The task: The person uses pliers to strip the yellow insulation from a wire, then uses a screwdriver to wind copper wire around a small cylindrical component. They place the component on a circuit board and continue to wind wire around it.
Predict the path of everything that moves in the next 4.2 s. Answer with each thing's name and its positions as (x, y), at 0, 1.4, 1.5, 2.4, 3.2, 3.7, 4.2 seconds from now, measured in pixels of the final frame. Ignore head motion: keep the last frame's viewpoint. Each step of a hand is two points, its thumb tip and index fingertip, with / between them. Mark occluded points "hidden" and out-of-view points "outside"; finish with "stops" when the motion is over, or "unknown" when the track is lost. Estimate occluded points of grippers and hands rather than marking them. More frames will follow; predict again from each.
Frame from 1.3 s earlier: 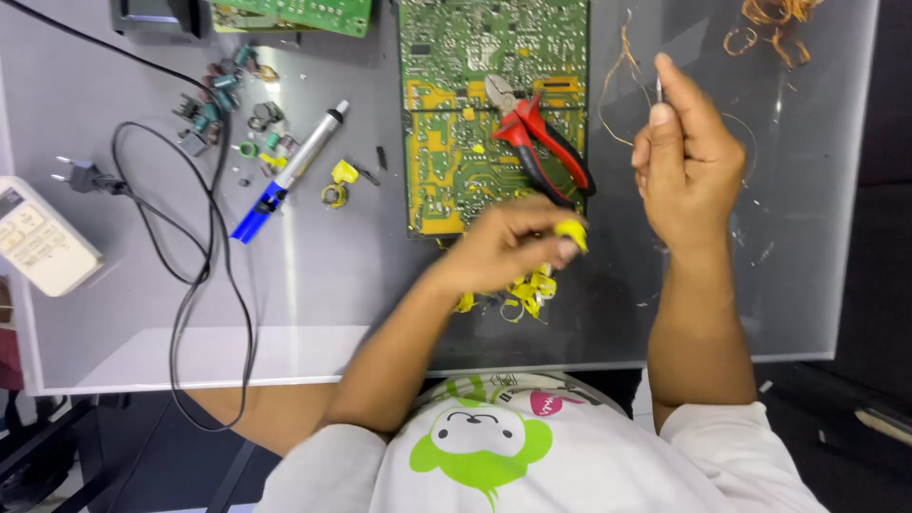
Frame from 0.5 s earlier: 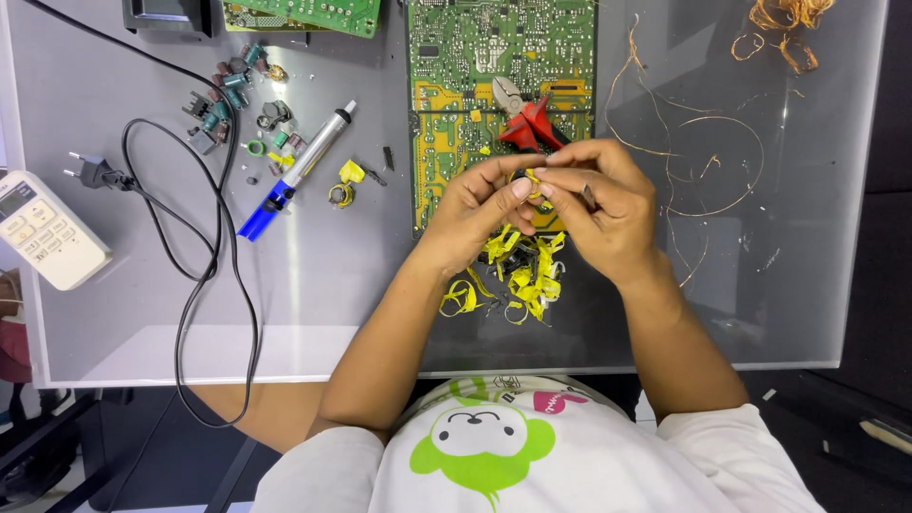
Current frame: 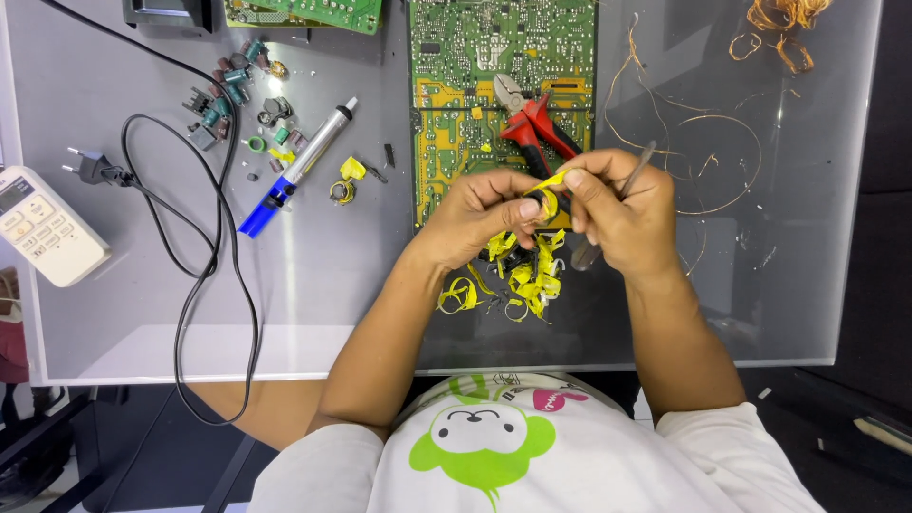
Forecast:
small copper coil bobbin: (543, 204) (511, 162) (514, 160) (506, 161) (517, 173) (528, 193) (531, 208)
screwdriver with clear and red handle: (606, 217) (591, 226) (583, 240) (554, 251) (562, 227) (583, 231) (587, 233)
left hand: (539, 207)/(550, 190) (503, 171)/(523, 146) (505, 169)/(524, 145) (511, 177)/(509, 135) (527, 186)/(511, 148) (537, 210)/(536, 171) (534, 220)/(543, 187)
right hand: (570, 173)/(563, 172) (594, 185)/(565, 171) (579, 196)/(559, 170) (539, 207)/(532, 150) (526, 209)/(526, 194) (545, 203)/(542, 213) (543, 221)/(558, 249)

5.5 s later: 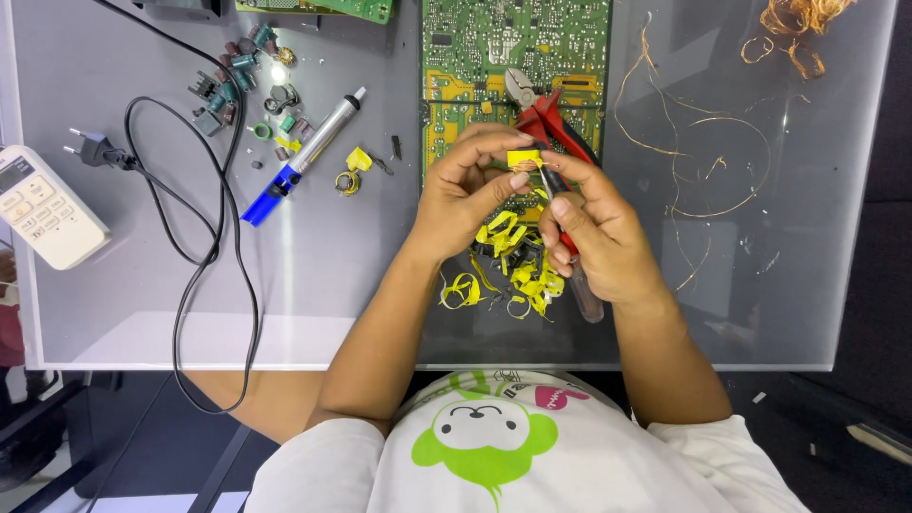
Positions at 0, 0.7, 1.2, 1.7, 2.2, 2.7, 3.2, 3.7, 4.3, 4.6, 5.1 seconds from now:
small copper coil bobbin: (523, 161) (523, 158) (520, 161) (528, 165) (525, 156) (506, 193) (511, 191) (508, 186) (507, 183) (513, 187) (520, 191)
screwdriver with clear and red handle: (570, 248) (563, 223) (565, 232) (563, 238) (560, 223) (546, 227) (532, 231) (532, 265) (573, 232) (582, 234) (564, 255)
left hand: (525, 174)/(525, 135) (526, 169)/(523, 135) (517, 164)/(521, 132) (528, 174)/(530, 141) (509, 178)/(511, 125) (494, 149)/(511, 220) (491, 152)/(529, 203) (483, 150)/(527, 194) (486, 146)/(521, 180) (495, 148)/(524, 200) (501, 147)/(527, 208)
right hand: (559, 204)/(547, 152) (554, 192)/(541, 162) (546, 189)/(539, 149) (550, 190)/(541, 148) (553, 190)/(545, 150) (538, 217)/(509, 190) (529, 218)/(517, 185) (530, 215)/(521, 173) (536, 207)/(521, 199) (538, 214)/(529, 201) (529, 217)/(519, 236)

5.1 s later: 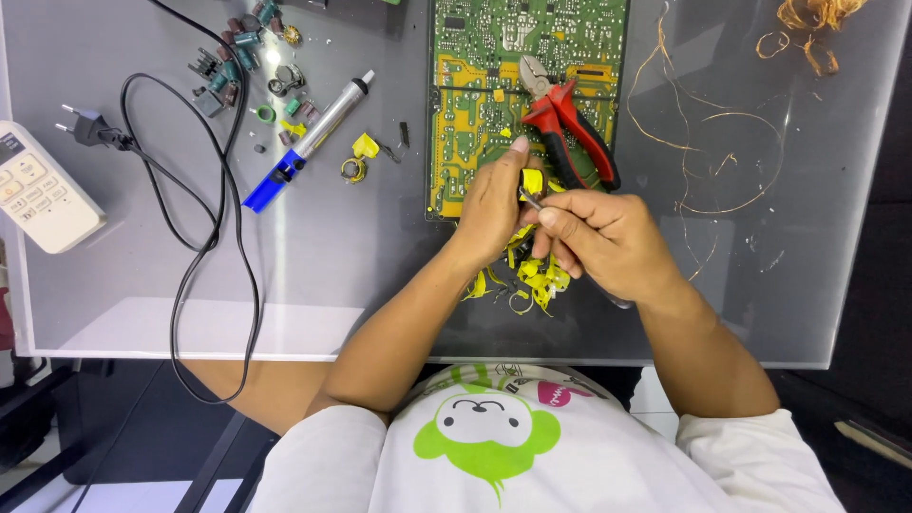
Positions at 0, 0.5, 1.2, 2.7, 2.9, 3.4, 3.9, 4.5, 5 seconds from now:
small copper coil bobbin: (532, 182) (523, 181) (531, 199) (530, 144) (530, 148) (534, 145) (527, 159) (520, 163) (522, 145)
screwdriver with clear and red handle: (576, 249) (579, 234) (600, 263) (605, 247) (621, 244) (598, 243) (570, 247) (581, 244) (578, 233)
left hand: (514, 137)/(538, 201) (505, 135)/(536, 192) (530, 156)/(516, 229) (524, 164)/(526, 117) (531, 172)/(533, 123) (521, 158)/(532, 119) (516, 149)/(539, 129) (513, 151)/(538, 133) (512, 135)/(531, 108)
right hand: (542, 210)/(531, 229) (554, 211)/(535, 176) (573, 212)/(550, 187) (593, 198)/(575, 174) (664, 206)/(635, 206) (613, 233)/(590, 220) (562, 216)/(565, 145) (565, 220)/(540, 162) (559, 193)/(538, 135)

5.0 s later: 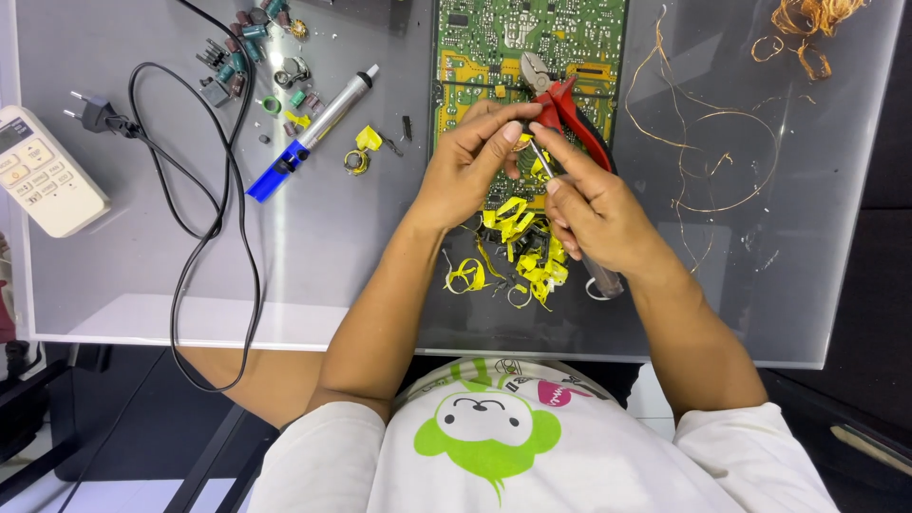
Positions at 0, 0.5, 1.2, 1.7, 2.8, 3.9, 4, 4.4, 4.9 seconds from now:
small copper coil bobbin: (522, 138) (524, 123) (515, 121) (495, 139) (508, 155) (505, 162) (508, 164) (518, 139) (535, 148)
screwdriver with clear and red handle: (576, 225) (558, 212) (577, 200) (550, 196) (536, 227) (546, 232) (547, 236) (565, 224) (588, 207)
strip of yellow tape: hidden hidden hidden hidden hidden hidden (509, 161) (521, 132) (547, 124)
left hand: (512, 128)/(530, 102) (510, 117)/(526, 92) (509, 119)/(526, 96) (471, 104)/(509, 116) (498, 119)/(532, 160) (504, 116)/(521, 169) (504, 114)/(527, 160) (536, 141)/(534, 121) (539, 163)/(545, 125)
right hand: (558, 186)/(538, 129) (548, 165)/(538, 105) (550, 163)/(531, 105) (528, 179)/(519, 131) (527, 181)/(513, 129) (534, 196)/(514, 151) (535, 190)/(516, 143) (551, 174)/(533, 129) (575, 147)/(559, 99)

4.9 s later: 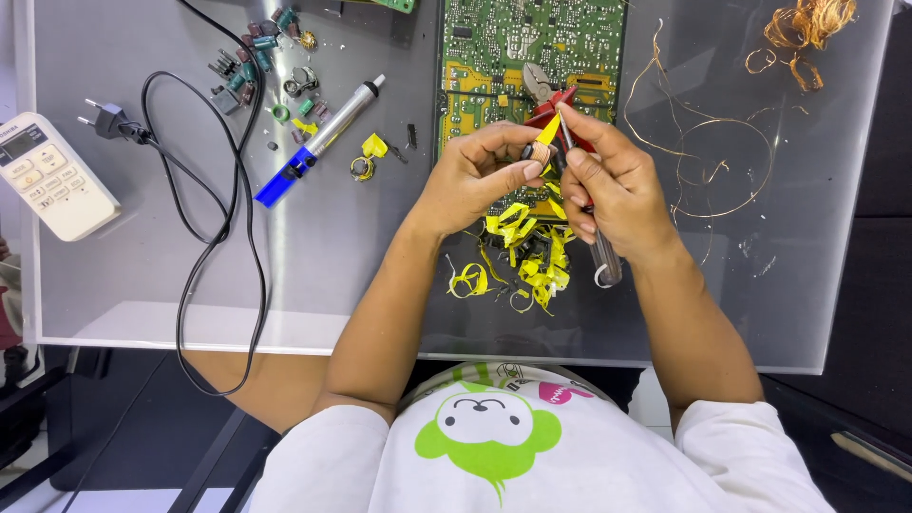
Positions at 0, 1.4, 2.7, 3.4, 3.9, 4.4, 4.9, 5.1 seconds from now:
small copper coil bobbin: (537, 154) (502, 131) (485, 107) (479, 104) (493, 118) (509, 136) (507, 144) (522, 151)
screwdriver with clear and red handle: (589, 211) (584, 193) (567, 185) (540, 167) (515, 167) stops
strip of yellow tape: (549, 131) (534, 111) (528, 182) hidden hidden hidden hidden hidden
strand of copper wire: hidden hidden hidden hidden hidden (525, 117) (539, 121) (551, 125)
left hand: (541, 168)/(546, 132) (522, 137)/(518, 92) (475, 121)/(478, 80) (473, 119)/(466, 85) (499, 141)/(491, 94) (518, 149)/(504, 93) (512, 150)/(532, 112) (534, 162)/(523, 132)
right hand: (576, 153)/(560, 107) (567, 140)/(566, 84) (536, 176)/(545, 179) (495, 139)/(491, 109) (513, 129)/(518, 114) (541, 119)/(537, 120) (570, 124)/(563, 123) (601, 111)/(592, 108)

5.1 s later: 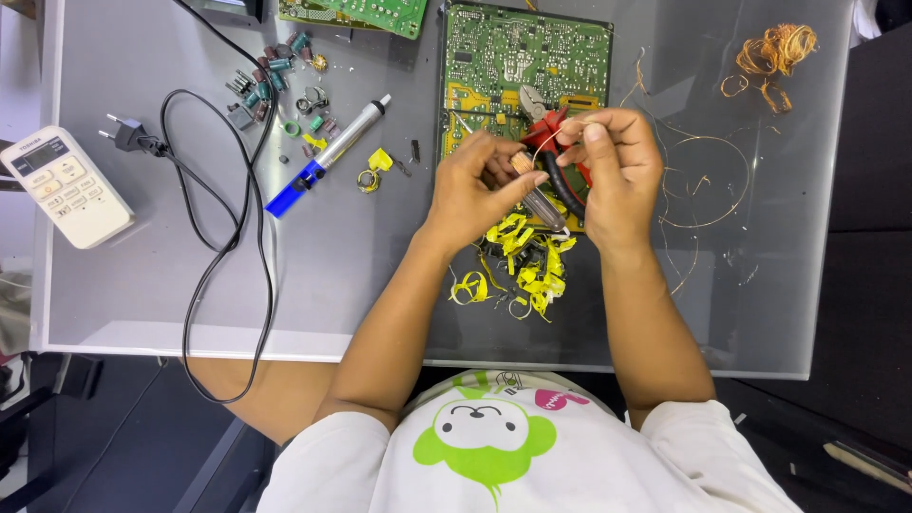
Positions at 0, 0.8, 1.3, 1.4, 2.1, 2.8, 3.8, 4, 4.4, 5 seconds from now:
small copper coil bobbin: (522, 164) (521, 176) (509, 163) (496, 145) (496, 160) (498, 139) (495, 136) (499, 146) (485, 145) (491, 127)
strand of copper wire: (549, 140) (624, 142) (619, 142) (618, 132) (629, 141) (672, 138) (548, 188) (526, 176) (518, 180) (582, 149)
left hand: (533, 174)/(522, 147) (530, 184)/(524, 174) (511, 184)/(515, 149) (499, 155)/(494, 137) (499, 165)/(510, 137) (485, 133)/(480, 92) (510, 153)/(499, 117) (521, 159)/(510, 129) (496, 136)/(484, 125) (484, 129)/(485, 122)
right hand: (594, 127)/(586, 124) (711, 97)/(703, 96) (719, 98)/(710, 98) (733, 101)/(723, 98) (752, 110)/(741, 106) (847, 121)/(838, 105) (539, 164)/(545, 126) (513, 175)/(513, 167) (527, 193)/(532, 209) (602, 152)/(592, 168)

